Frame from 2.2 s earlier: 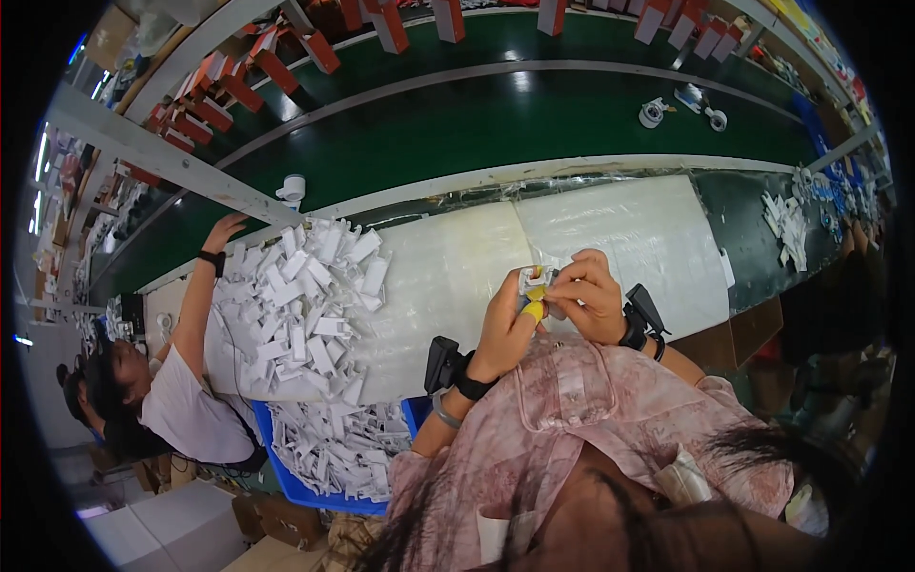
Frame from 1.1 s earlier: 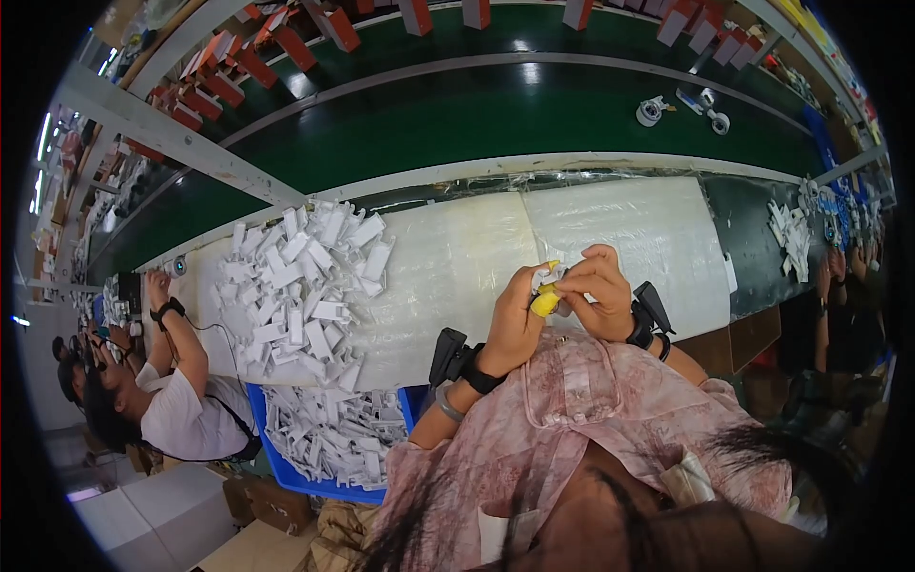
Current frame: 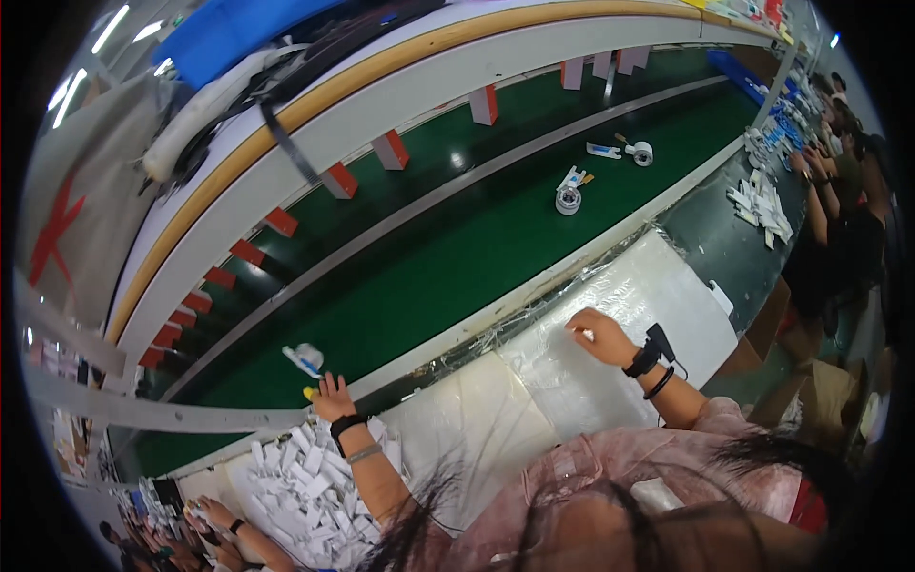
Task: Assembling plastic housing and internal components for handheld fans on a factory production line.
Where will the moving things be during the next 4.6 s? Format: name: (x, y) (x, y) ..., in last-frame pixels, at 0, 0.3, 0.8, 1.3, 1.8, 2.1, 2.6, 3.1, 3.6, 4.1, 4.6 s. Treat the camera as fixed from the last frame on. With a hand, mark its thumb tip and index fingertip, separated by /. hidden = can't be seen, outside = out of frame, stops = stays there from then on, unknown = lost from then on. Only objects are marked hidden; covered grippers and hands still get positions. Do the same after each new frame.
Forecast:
white handheld fan with open handle: (305, 359) (247, 375) stops
white handheld fan with open handle: (570, 193) (570, 193) (531, 215) (527, 402) (527, 440) (507, 447) (517, 464) (515, 464) (519, 462) stops
left hand: (310, 386)/(316, 378) (368, 392)/(374, 384) (439, 405)/(432, 394) (504, 408)/(484, 381) (507, 425)/(496, 416) (502, 438)/(489, 423) (499, 439)/(499, 421) (519, 456)/(508, 426) (528, 460)/(517, 423) (536, 462)/(523, 426) (535, 463)/(522, 425)
right hand: (575, 337)/(571, 330) (581, 237)/(581, 237) (525, 215)/(529, 217) (510, 399)/(521, 415) (532, 437)/(536, 446) (529, 433)/(533, 421) (538, 435)/(531, 427) (546, 443)/(536, 440) (549, 444)/(545, 443) stops

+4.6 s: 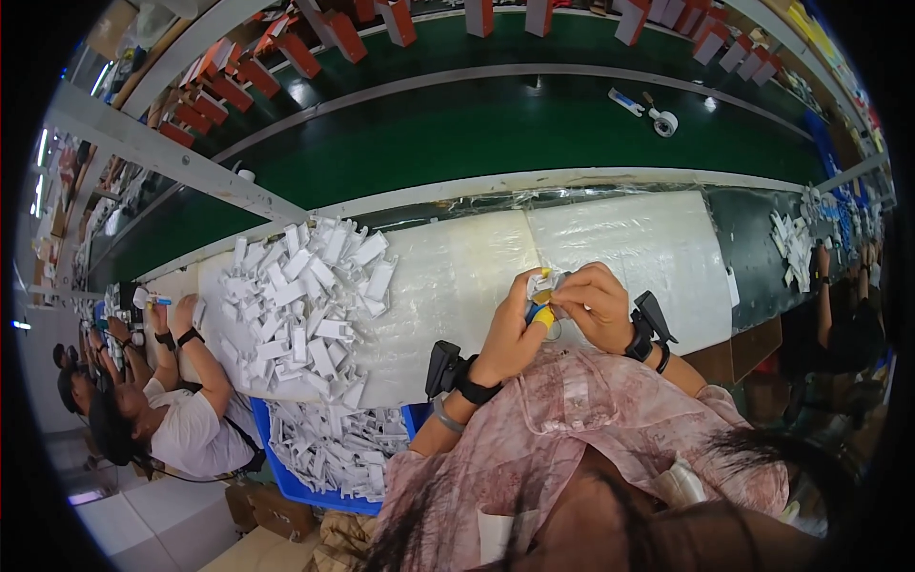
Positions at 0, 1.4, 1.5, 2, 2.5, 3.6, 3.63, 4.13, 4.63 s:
white handheld fan with open handle: (542, 295) (529, 293) (526, 289) (404, 201) (282, 164) stops
white handheld fan with blue battery: (646, 113) (646, 113) (646, 113) (646, 113) (646, 113) (543, 294) (543, 297) (535, 302) (535, 297)
left hand: (538, 319)/(541, 273) (526, 292)/(535, 283) (521, 284)/(530, 277) (380, 187)/(396, 185) (401, 208)/(409, 200) (537, 294)/(535, 271) (536, 295)/(534, 274) (547, 319)/(537, 288) (525, 295)/(537, 284)
right hand: (561, 303)/(559, 297) (545, 294)/(543, 288) (541, 291)/(538, 279) (546, 263)/(543, 242) (618, 128)/(625, 110) (561, 270)/(542, 289) (564, 274)/(543, 293) (553, 315)/(557, 306) (563, 295)/(563, 285)

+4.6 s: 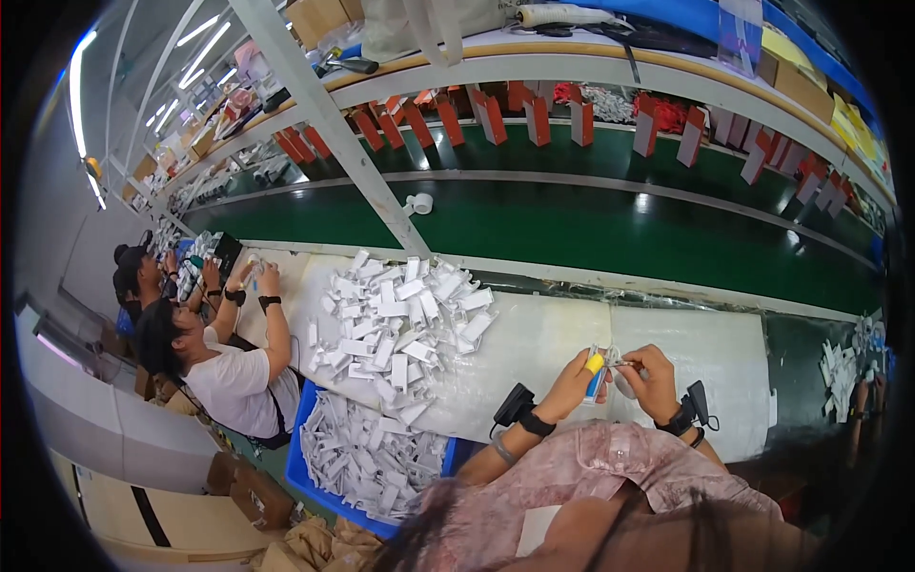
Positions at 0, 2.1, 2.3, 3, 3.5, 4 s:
white handheld fan with blue battery: (600, 373) (613, 368) (614, 368) (610, 368) (603, 370) (618, 362)
left hand: (596, 361)/(607, 357) (609, 386)/(617, 358) (611, 381)/(618, 358) (590, 355)/(609, 352) (574, 349)/(602, 350) (590, 362)/(609, 365)
right hand: (625, 366)/(628, 357) (625, 381)/(627, 372) (625, 382)/(628, 371) (617, 391)/(627, 345) (619, 393)/(613, 355) (648, 360)/(652, 311)

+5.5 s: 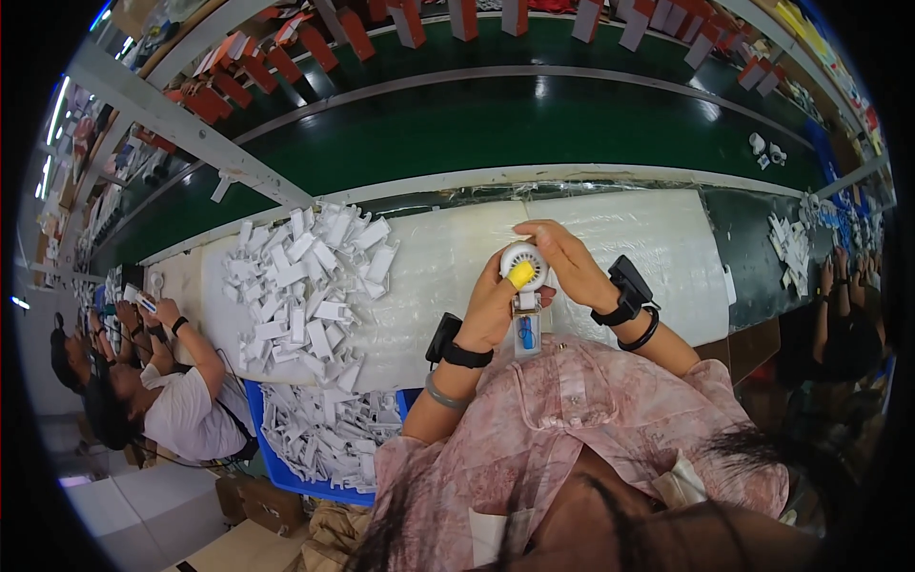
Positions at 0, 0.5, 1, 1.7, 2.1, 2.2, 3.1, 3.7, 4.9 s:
white handheld fan with blue battery: (526, 293) (501, 283) (484, 286) (378, 337) (386, 332) (394, 321) (433, 295) (433, 291) (432, 279)
white plastic handle cover: hidden hidden hidden hidden (408, 280) (447, 249) (505, 251) (464, 299) (465, 290)
left hand: (524, 266)/(527, 250) (489, 256)/(492, 243) (475, 266)/(472, 253) (362, 331)/(367, 317) (370, 326)/(375, 312) (378, 314)/(382, 300) (413, 286)/(411, 271) (422, 283)/(413, 275) (437, 275)/(405, 264)
right hand: (538, 242)/(517, 241) (546, 277)/(523, 282) (519, 324)/(503, 284) (401, 270)/(369, 255) (430, 274)/(417, 270) (452, 258)/(452, 252) (518, 267)/(515, 242) (482, 320)/(473, 282) (490, 287)/(483, 299)

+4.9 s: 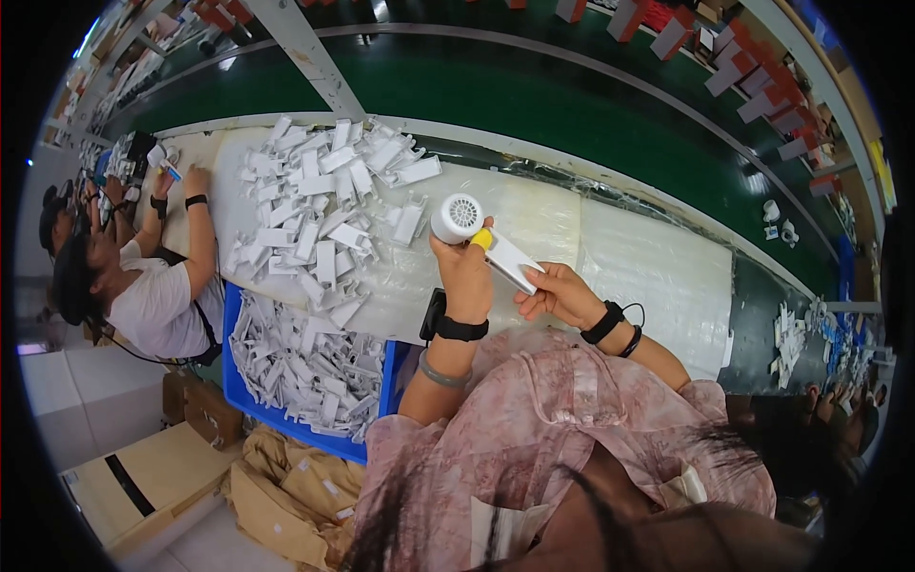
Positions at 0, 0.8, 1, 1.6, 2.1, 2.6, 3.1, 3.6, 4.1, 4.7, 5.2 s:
white handheld fan with blue battery: (483, 239) (495, 235) (494, 235) (512, 225) (549, 209) (546, 138) (450, 89) (430, 82) stops
white plastic handle cover: (513, 262) (528, 258) (530, 259) (544, 254) (564, 237) (547, 166) (443, 102) (424, 97) stops
white handheld fan with open handle: (771, 219) (771, 219) (771, 219) (771, 219) (771, 219) (771, 219) (771, 219) (772, 180) (719, 155) (641, 307) (680, 360)
left hand: (483, 236)/(452, 213) (493, 233)/(463, 206) (494, 231)/(466, 202) (500, 228)/(505, 207) (539, 214)/(530, 189) (543, 140)/(534, 124) (439, 99)/(425, 76) (520, 189)/(523, 168) (615, 253)/(614, 207) (584, 287)/(587, 255) (605, 299)/(614, 265)
right hand: (531, 267)/(516, 276) (530, 281)/(528, 276) (529, 285)/(529, 278) (542, 280)/(546, 277) (581, 254)/(563, 267) (647, 222)/(643, 219) (732, 229)/(738, 222) (723, 225)/(727, 218) (670, 229)/(661, 219) (592, 278)/(590, 264) (606, 290)/(587, 286)

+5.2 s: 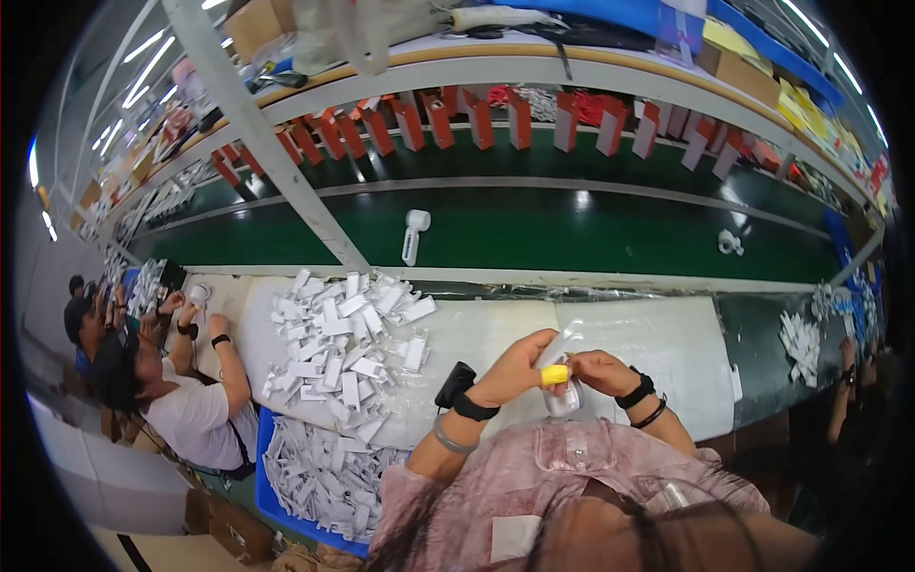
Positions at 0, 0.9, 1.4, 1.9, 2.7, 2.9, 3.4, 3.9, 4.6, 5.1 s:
white handheld fan with open handle: (559, 370) (556, 345) (570, 339) (564, 335) (565, 334) (568, 332) (562, 328) stops
left hand: (567, 372)/(571, 345) (539, 357)/(547, 335) (562, 370)/(566, 337) (566, 376)/(570, 342) (562, 381)/(570, 351) (569, 373)/(573, 350) (564, 366)/(570, 358) (563, 373)/(568, 352) (567, 367)/(574, 359) (559, 366)/(565, 366)
right hand: (578, 369)/(563, 372) (574, 355)/(579, 346) (589, 362)/(588, 353) (583, 366)/(583, 357) (584, 365)/(583, 358) (585, 366)/(584, 357) (579, 367)/(579, 358) (577, 369)/(576, 359) stops

